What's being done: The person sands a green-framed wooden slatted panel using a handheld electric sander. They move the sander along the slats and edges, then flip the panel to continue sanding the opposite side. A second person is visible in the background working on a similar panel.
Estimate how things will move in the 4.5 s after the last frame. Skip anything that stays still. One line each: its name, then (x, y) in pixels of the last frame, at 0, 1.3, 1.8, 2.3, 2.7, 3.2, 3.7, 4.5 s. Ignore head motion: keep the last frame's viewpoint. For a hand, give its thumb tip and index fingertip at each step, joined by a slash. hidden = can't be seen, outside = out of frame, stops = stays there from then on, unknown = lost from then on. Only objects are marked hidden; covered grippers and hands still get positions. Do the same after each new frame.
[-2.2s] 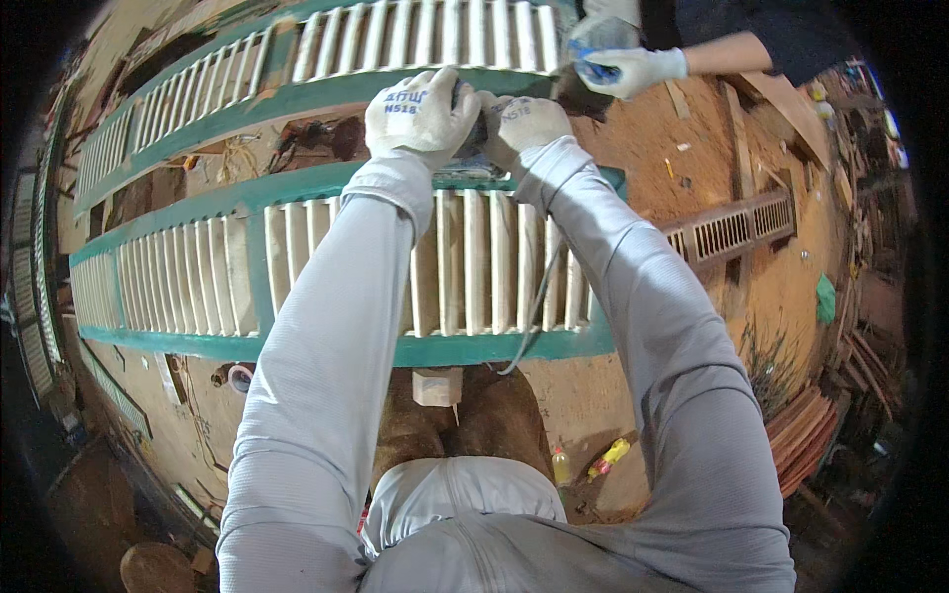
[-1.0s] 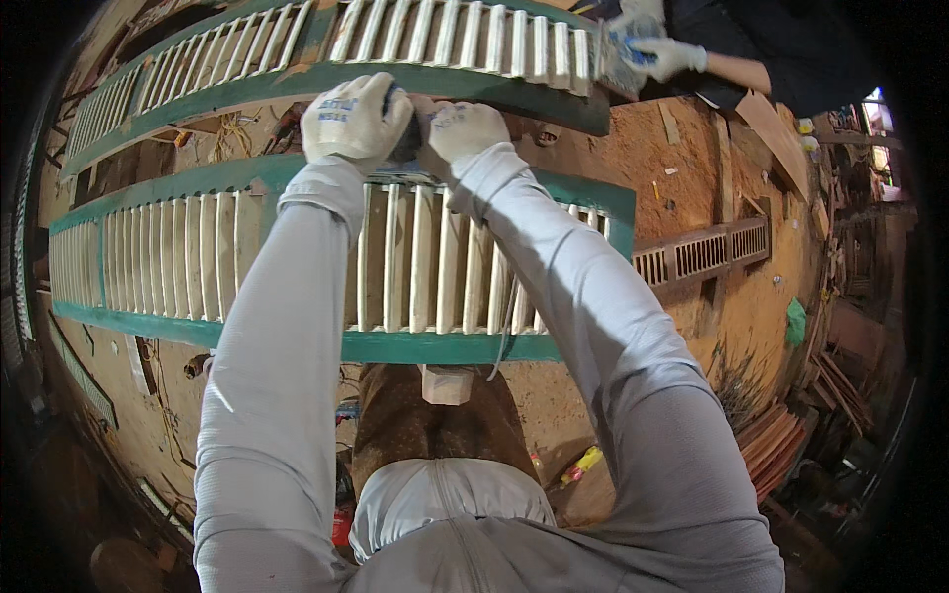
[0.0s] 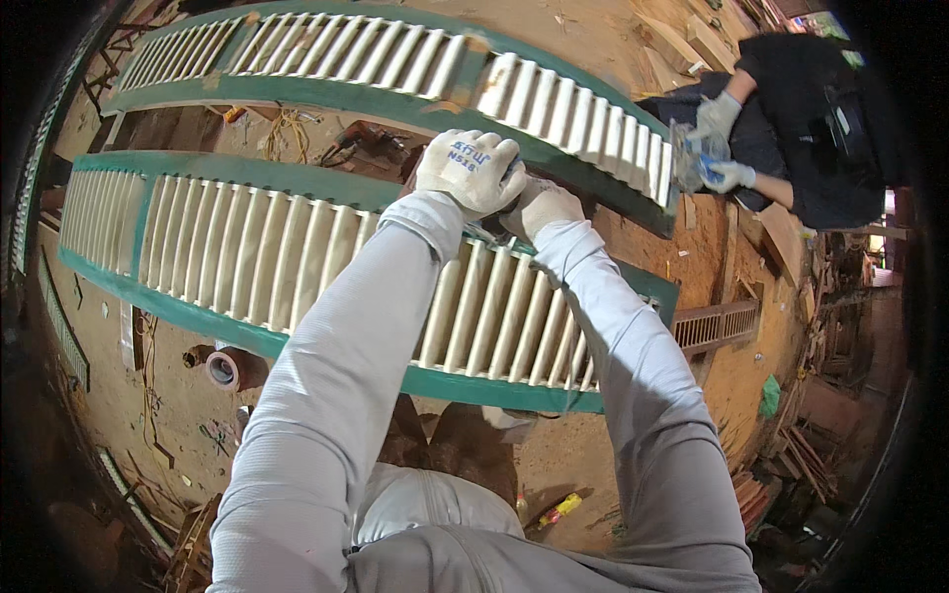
blue-grey electric sander: (495, 216) (517, 204) (536, 202) (482, 183) (454, 200) (468, 201) (417, 176) (313, 172)
grey power cord: (575, 371) (575, 371) (611, 340) (554, 365) (582, 362) (491, 340) (419, 347) (294, 327)
left hand: (518, 167)/(504, 154) (554, 378)/(553, 339) (613, 393)/(590, 348) (555, 444)/(544, 427) (592, 436)/(590, 410) (387, 461)/(382, 442) (332, 401)/(326, 383) (303, 141)/(305, 104)
right hand: (502, 204)/(512, 190) (561, 223)/(576, 201) (571, 232)/(596, 205) (519, 204)/(542, 178) (478, 182)/(489, 160) (484, 187)/(493, 163) (445, 178)/(460, 156) (324, 150)/(336, 132)

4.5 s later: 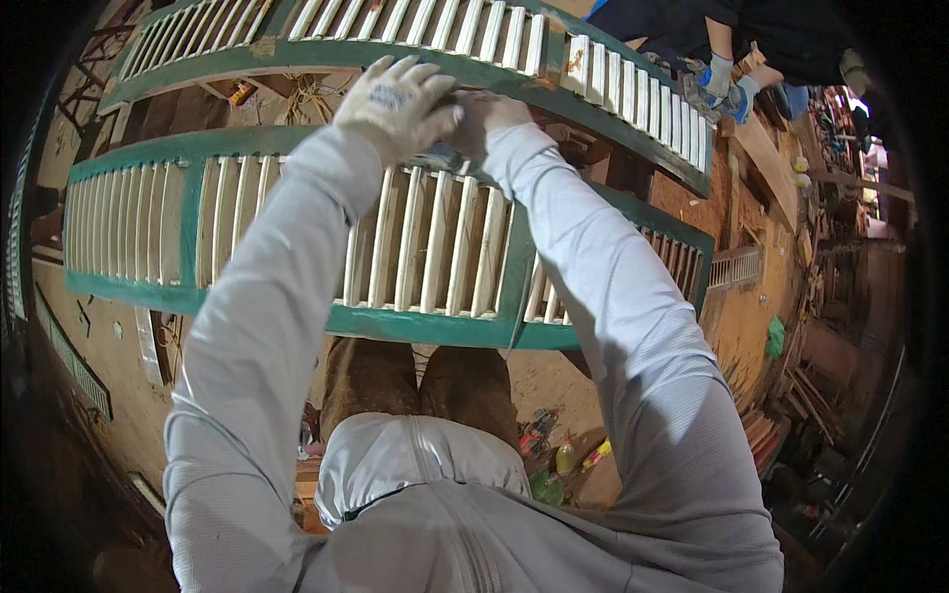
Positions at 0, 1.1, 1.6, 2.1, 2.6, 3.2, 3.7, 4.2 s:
blue-grey electric sander: (442, 142) (451, 141) (260, 117) (254, 118) (402, 128) (490, 145) (304, 117) (214, 121)
left hand: (456, 112)/(443, 72) (467, 90)/(447, 88) (252, 74)/(250, 70) (245, 73)/(245, 66) (416, 80)/(398, 83) (512, 105)/(491, 96) (298, 65)/(293, 70) (200, 80)/(198, 80)
right hand: (445, 120)/(448, 102) (483, 123)/(483, 123) (292, 105)/(295, 106) (287, 99)/(290, 99) (423, 122)/(424, 112) (503, 142)/(502, 135) (334, 104)/(336, 107) (237, 106)/(242, 109)

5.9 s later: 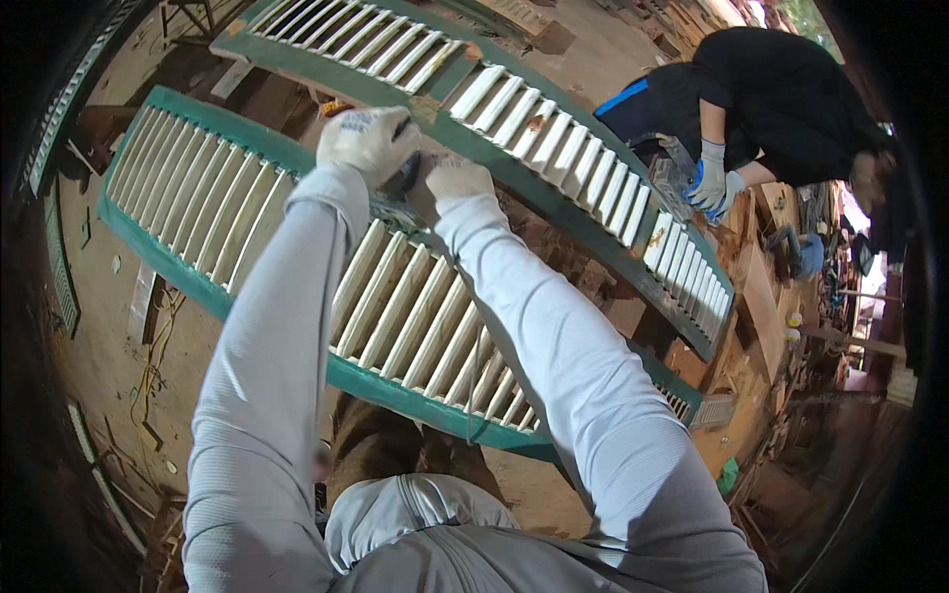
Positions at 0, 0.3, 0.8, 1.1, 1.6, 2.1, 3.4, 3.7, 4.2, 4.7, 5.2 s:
blue-grey electric sander: (406, 184) (368, 161) (452, 212) (529, 266) (595, 310) (480, 228) (582, 294) (590, 297) (420, 200) (398, 190) (550, 272)
left hand: (418, 132)/(404, 125) (379, 100)/(363, 85) (479, 159)/(459, 140) (567, 223)/(547, 203) (638, 278)/(621, 260) (509, 183)/(491, 163) (612, 263)/(600, 246) (616, 263)/(607, 241) (434, 151)/(422, 135) (410, 139)/(400, 120) (573, 234)/(559, 212)
right hand: (436, 177)/(436, 181) (403, 146)/(409, 151) (490, 203)/(487, 205) (554, 254)/(550, 254) (601, 302)/(607, 287) (504, 223)/(501, 220) (595, 294)/(597, 285) (601, 291)/(601, 283) (450, 196)/(447, 195) (424, 185)/(423, 185) (565, 277)/(566, 264)

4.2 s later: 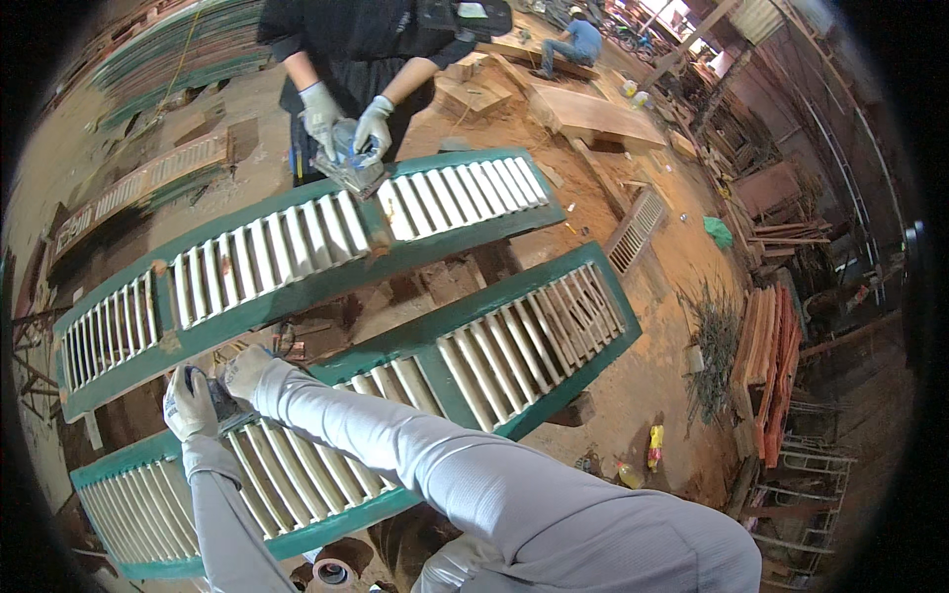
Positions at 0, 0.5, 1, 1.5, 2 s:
blue-grey electric sander: (224, 402) (211, 409) (332, 348) (343, 341) (205, 405)
left hand: (194, 371)/(184, 365) (180, 379)/(168, 371) (308, 311)/(290, 307) (316, 302)/(302, 307) (173, 375)/(166, 375)
right hand: (234, 379)/(236, 377) (219, 389)/(222, 386) (346, 337)/(340, 327) (349, 322)/(348, 320) (219, 382)/(221, 380)

